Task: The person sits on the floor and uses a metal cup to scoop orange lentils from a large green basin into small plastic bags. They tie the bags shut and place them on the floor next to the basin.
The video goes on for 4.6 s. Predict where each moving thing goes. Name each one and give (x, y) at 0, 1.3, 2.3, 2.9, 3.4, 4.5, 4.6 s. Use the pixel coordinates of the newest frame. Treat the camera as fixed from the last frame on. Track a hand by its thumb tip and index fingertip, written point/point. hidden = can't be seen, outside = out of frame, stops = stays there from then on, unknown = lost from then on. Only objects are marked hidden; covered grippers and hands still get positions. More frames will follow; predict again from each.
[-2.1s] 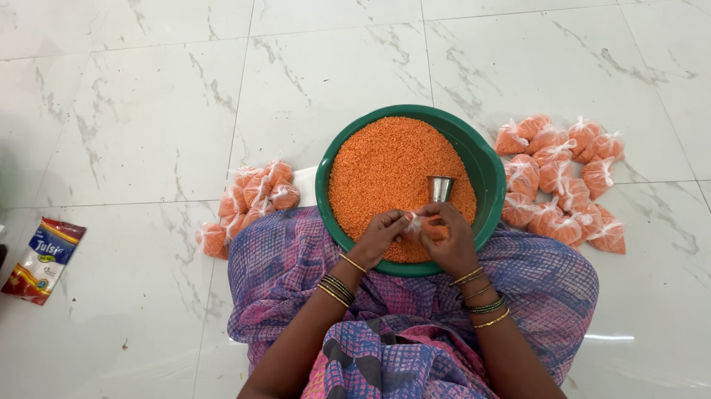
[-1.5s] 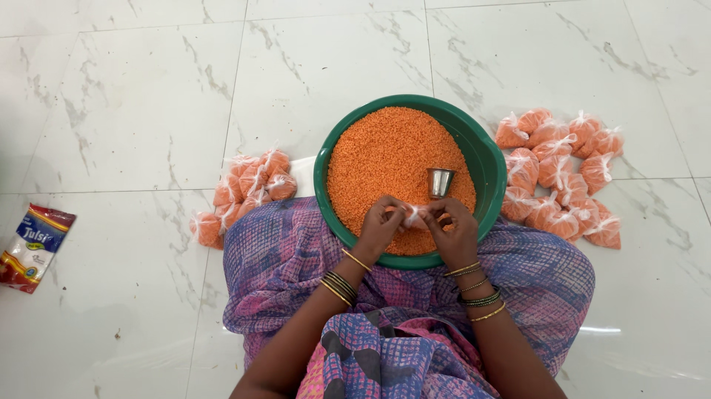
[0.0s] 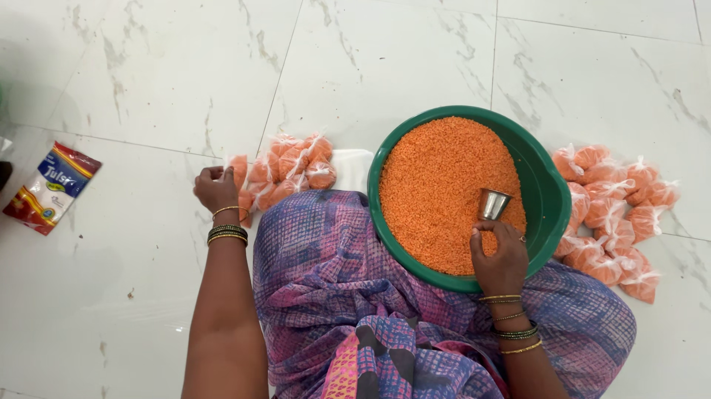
empty clear plastic bag: hidden (359, 164) (359, 161) (389, 167) (459, 211) (460, 201) (459, 201)
left hand: (231, 168)/(221, 171) (368, 188)/(356, 173) (364, 182)/(357, 181) (361, 161)/(366, 155) (434, 205)/(449, 198) (416, 177)/(417, 178) (417, 179)/(404, 167)
right hand: (474, 231)/(478, 229) (474, 239)/(480, 238) (472, 243)/(480, 241) (466, 239)/(471, 241) (512, 211)/(491, 202) (505, 211)/(500, 217) (500, 211)/(494, 212)

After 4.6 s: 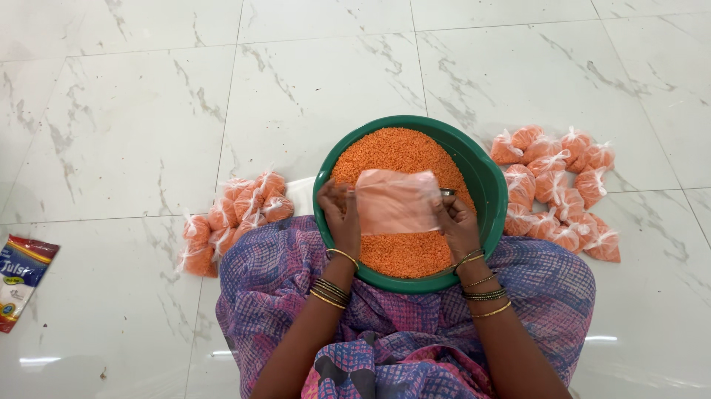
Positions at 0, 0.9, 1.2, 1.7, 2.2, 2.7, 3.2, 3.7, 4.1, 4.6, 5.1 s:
empty clear plastic bag: (397, 202) (397, 210) (397, 211) (399, 210) (398, 208) (380, 193) (377, 190) (383, 191) (389, 195) (391, 201) (371, 189)
small steel cup: (447, 196) (447, 196) (447, 196) (447, 196) (439, 204) (437, 186) (407, 227) (412, 206) (421, 208) (436, 201) (423, 203)
left hand: (353, 189)/(340, 181) (386, 201)/(382, 209) (392, 205)/(387, 213) (399, 220)/(392, 216) (394, 211)/(388, 208) (368, 194)/(367, 184) (367, 193)/(364, 180) (372, 195)/(369, 180) (380, 199)/(375, 179) (377, 201)/(378, 188) (360, 191)/(357, 175)
right hand: (435, 202)/(432, 204) (419, 214)/(433, 201) (422, 219)/(413, 219) (406, 232)/(417, 199) (439, 199)/(451, 186) (438, 195)/(438, 165) (411, 244)/(398, 212) (422, 220)/(401, 205) (418, 228)/(419, 193) (427, 218)/(444, 188) (458, 200)/(448, 179)

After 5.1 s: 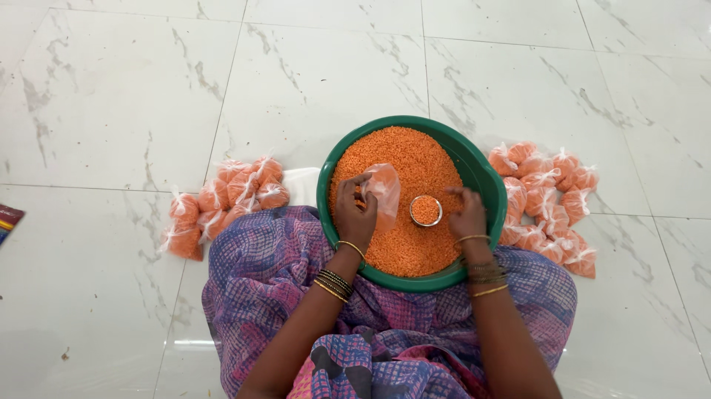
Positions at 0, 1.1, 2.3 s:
right hand: (457, 212)/(450, 190) (428, 202)/(435, 197) (411, 220)/(441, 177)

